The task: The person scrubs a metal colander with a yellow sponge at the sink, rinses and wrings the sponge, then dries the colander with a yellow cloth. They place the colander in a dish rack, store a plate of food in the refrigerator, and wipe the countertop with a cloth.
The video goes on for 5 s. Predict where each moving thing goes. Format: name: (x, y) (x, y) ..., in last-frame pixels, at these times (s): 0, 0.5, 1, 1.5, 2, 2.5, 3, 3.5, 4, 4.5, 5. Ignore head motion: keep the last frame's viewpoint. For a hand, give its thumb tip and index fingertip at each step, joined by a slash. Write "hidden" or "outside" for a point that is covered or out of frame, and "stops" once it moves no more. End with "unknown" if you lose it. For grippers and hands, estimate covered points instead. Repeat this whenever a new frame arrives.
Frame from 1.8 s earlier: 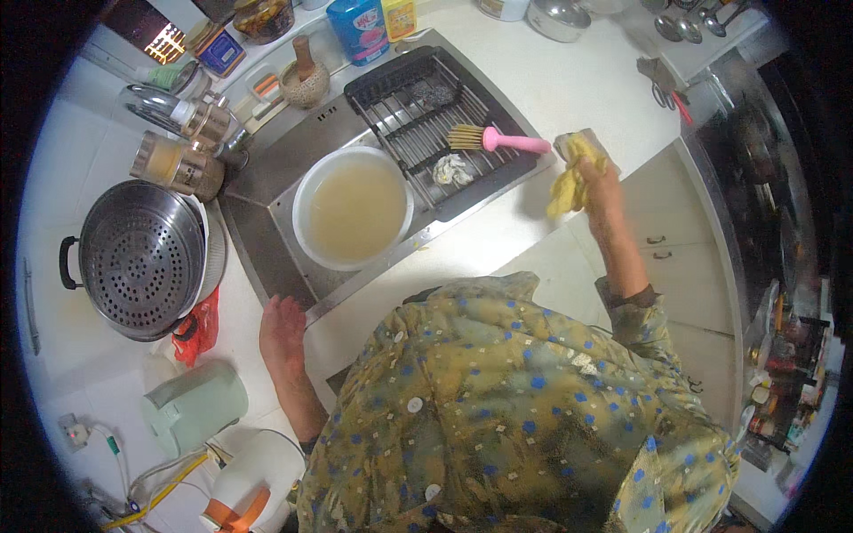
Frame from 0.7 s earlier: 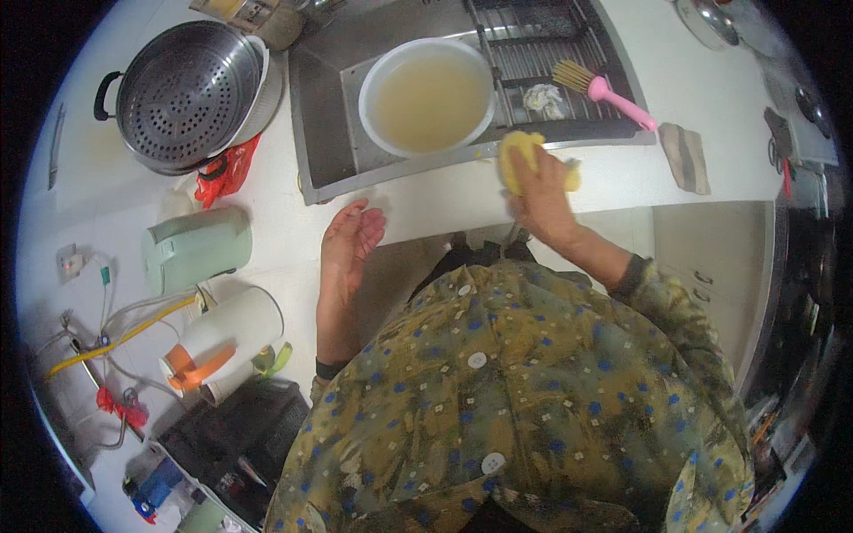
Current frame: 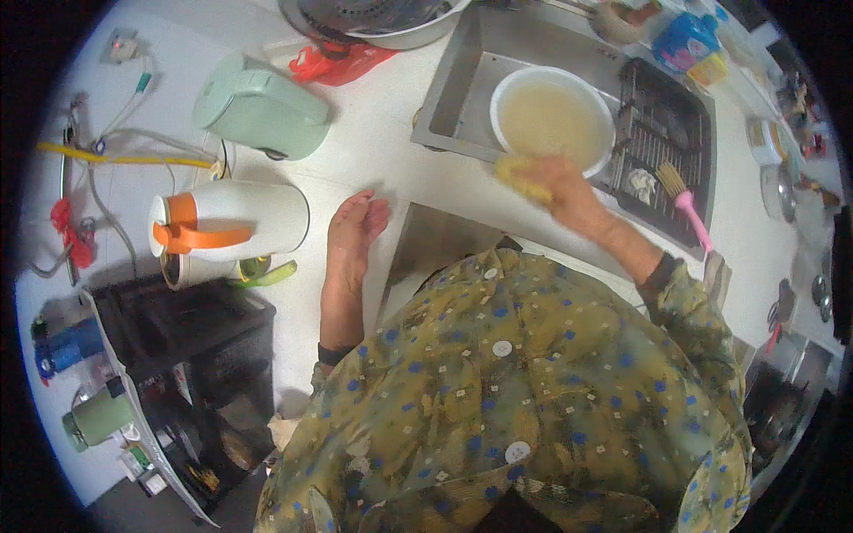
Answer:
yellow cleaning cloth: (522, 177) (485, 119) (554, 81) (612, 78) hidden outside stops
grey-beige striped cloth: (716, 277) (716, 277) (716, 277) hidden hidden hidden (711, 273) (629, 240) (651, 175) (740, 308) (674, 267)
left hand: (363, 196)/(371, 191) (355, 194)/(365, 187) (378, 170)/(387, 165) (382, 172)/(391, 166) (371, 184)/(380, 178) (371, 180)/(380, 173) (455, 152)/(461, 151) (439, 178)/(446, 175) (415, 183)/(422, 178) (435, 165)/(442, 163) (431, 176)/(436, 172)
right hand: (540, 197)/(520, 175) (505, 125)/(486, 114) (562, 93)/(556, 85) (618, 69)/(611, 58) unknown

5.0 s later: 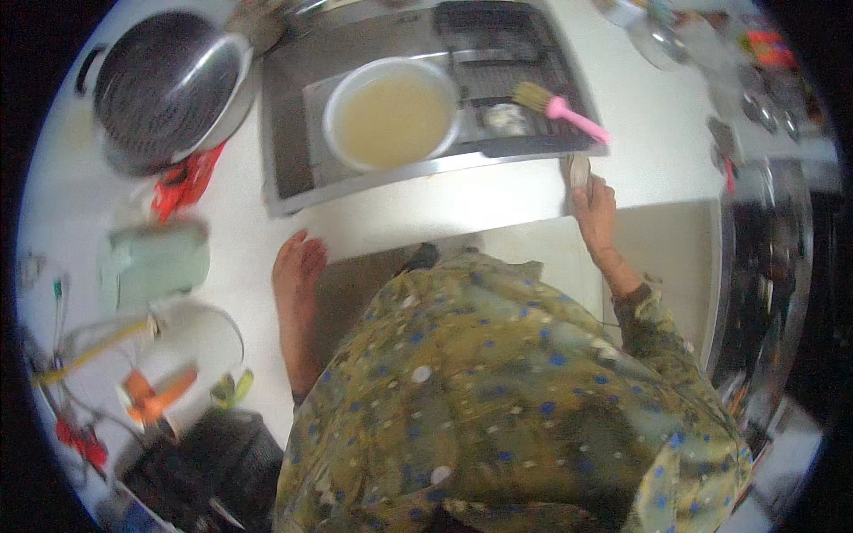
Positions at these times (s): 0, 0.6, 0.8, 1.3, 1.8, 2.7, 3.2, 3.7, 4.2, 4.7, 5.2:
grey-beige striped cloth: (578, 177) (299, 147) (275, 206) (310, 264) (290, 363) (344, 454) (315, 465) (286, 417) (299, 379) (322, 429) (332, 422)
basin covered with beige cloth: hidden (295, 509) (295, 509) (295, 509) (295, 509) (366, 524) (377, 527) (380, 523) (359, 518) (371, 513) (371, 513)
left hand: (298, 240)/(305, 231) (274, 268)/(282, 256) (270, 289)/(278, 278) (292, 356)/(294, 343) (417, 489)/(414, 483) (391, 507)/(379, 499) (413, 502)/(400, 497) (419, 502)/(407, 496) (382, 497)/(374, 487) outside outside
right hand: (577, 192)/(587, 178) (316, 145)/(317, 146) (307, 187)/(301, 176) (322, 231)/(297, 229) (297, 345)/(275, 345) (350, 430)/(329, 438) (328, 452)/(318, 464) (288, 395)/(274, 404) (308, 352)/(285, 363) (346, 400)/(318, 407) (411, 419)/(383, 419)

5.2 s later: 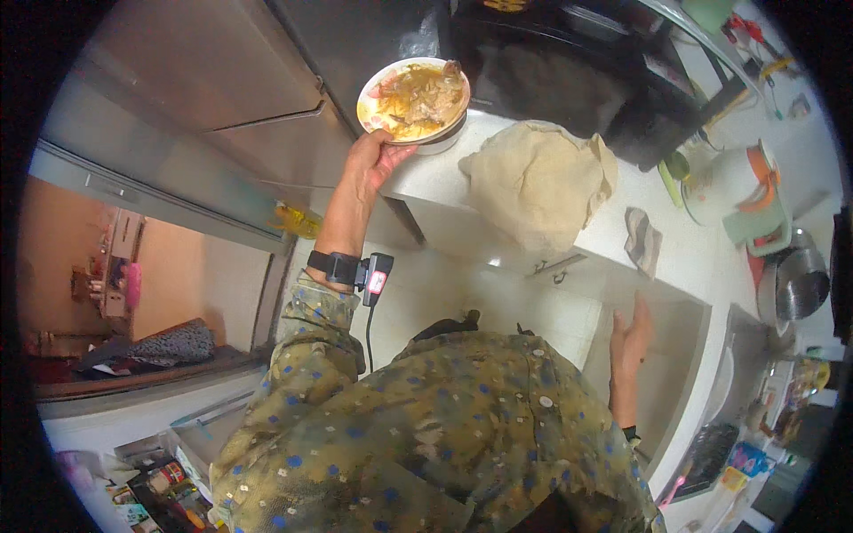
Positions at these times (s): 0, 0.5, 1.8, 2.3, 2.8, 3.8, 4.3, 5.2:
floral plate of leftovers: (413, 100) (330, 250) (176, 287) (178, 295) (178, 298) (178, 274) (182, 256) (201, 244)
white bowl with food and sausage: (444, 139) (444, 139) (444, 139) (454, 115) (437, 175) hidden hidden (228, 252)
grey upper refrigerator door: (213, 60) (213, 60) (213, 60) (213, 60) (213, 60) (213, 60) (213, 60) (187, 88)
left hand: (390, 135)/(394, 127) (285, 294)/(292, 273) (171, 336)/(173, 321) (170, 341)/(173, 323) (181, 331)/(185, 310) (185, 301)/(191, 278) (180, 281)/(193, 259) (198, 265)/(208, 247)
right hand: (620, 313)/(639, 293) (536, 311)/(548, 289) (514, 132)/(513, 140) (486, 128)/(489, 127) (487, 175)/(509, 154) (232, 147)/(236, 135) (225, 94)/(219, 84) (198, 185)/(206, 183)

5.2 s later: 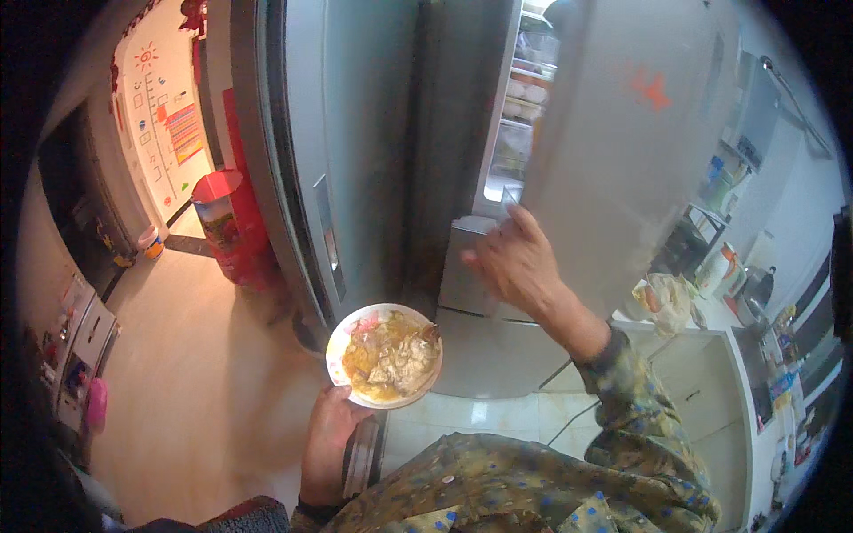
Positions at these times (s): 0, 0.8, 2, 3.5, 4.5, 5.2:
white bowl with food and sausage: (644, 296) hidden hidden (586, 300) (579, 100) (590, 99)
grey upper refrigerator door: (626, 160) (764, 323) (765, 357) stops
left hand: (347, 390)/(353, 369) (336, 372)/(357, 348) (328, 388)/(340, 354) (335, 373)/(355, 346) (331, 388)/(345, 347) (330, 383)/(346, 346)
right hand: (477, 257)/(492, 258) (697, 530)/(706, 515) (605, 374)/(600, 370) (615, 334)/(593, 305) (616, 98)/(604, 101) (618, 85)/(598, 82)

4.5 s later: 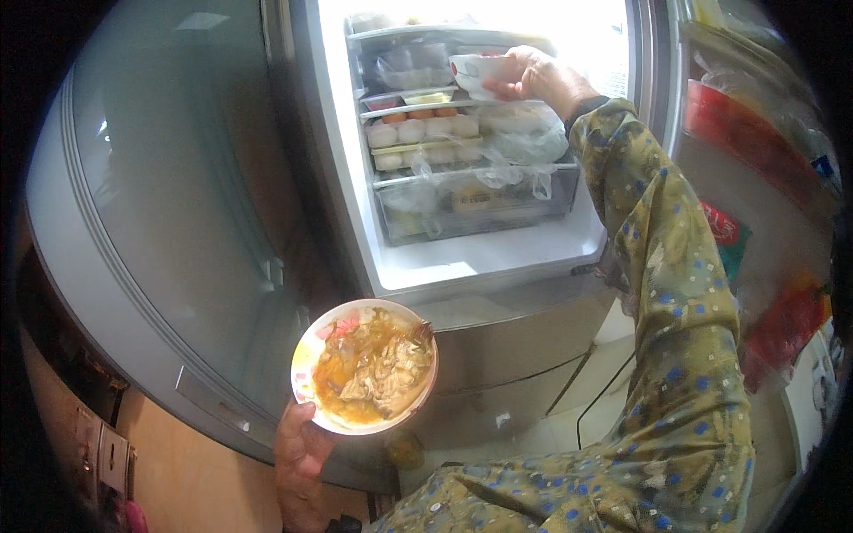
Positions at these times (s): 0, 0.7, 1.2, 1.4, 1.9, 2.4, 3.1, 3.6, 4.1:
floral plate of leftovers: (364, 366) (366, 363) (367, 361) (366, 360) (365, 360) (366, 360) (376, 363) (366, 366) (367, 349)
white bowl with food and sausage: (484, 75) (490, 67) (491, 67) (493, 71) (494, 83) (484, 120) stops
left hand: (310, 406)/(326, 371) (313, 405)/(329, 370) (311, 398)/(331, 367) (310, 395)/(331, 362) (306, 387)/(327, 358) (305, 384)/(323, 351) (299, 377)/(333, 347) (289, 371)/(318, 340) (282, 362)/(321, 339)
right hand: (515, 57)/(510, 66) (509, 43)/(493, 50) (519, 38)/(499, 47) (522, 38)/(505, 44) (513, 48)/(521, 65) (462, 186)/(466, 205) (484, 307)/(453, 325) (448, 354)/(430, 345) (438, 324)/(424, 309)

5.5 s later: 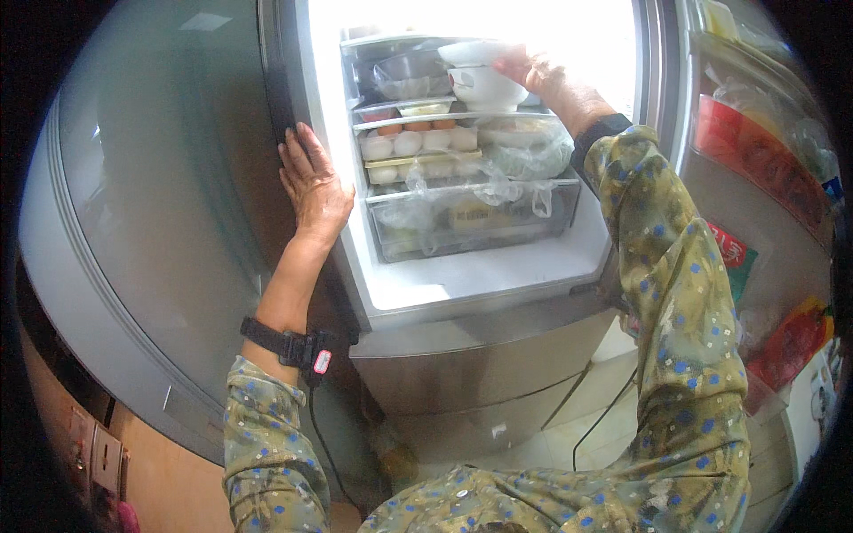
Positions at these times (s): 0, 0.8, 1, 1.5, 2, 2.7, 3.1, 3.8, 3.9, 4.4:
right hand: (527, 40)/(515, 46) (520, 40)/(512, 48) (520, 43)/(512, 50) (516, 48)/(509, 55) (483, 69)/(488, 71) (482, 87)/(484, 81) (462, 96)/(476, 87) (437, 107)/(432, 105) (439, 108)/(437, 110) (439, 108)/(439, 111)

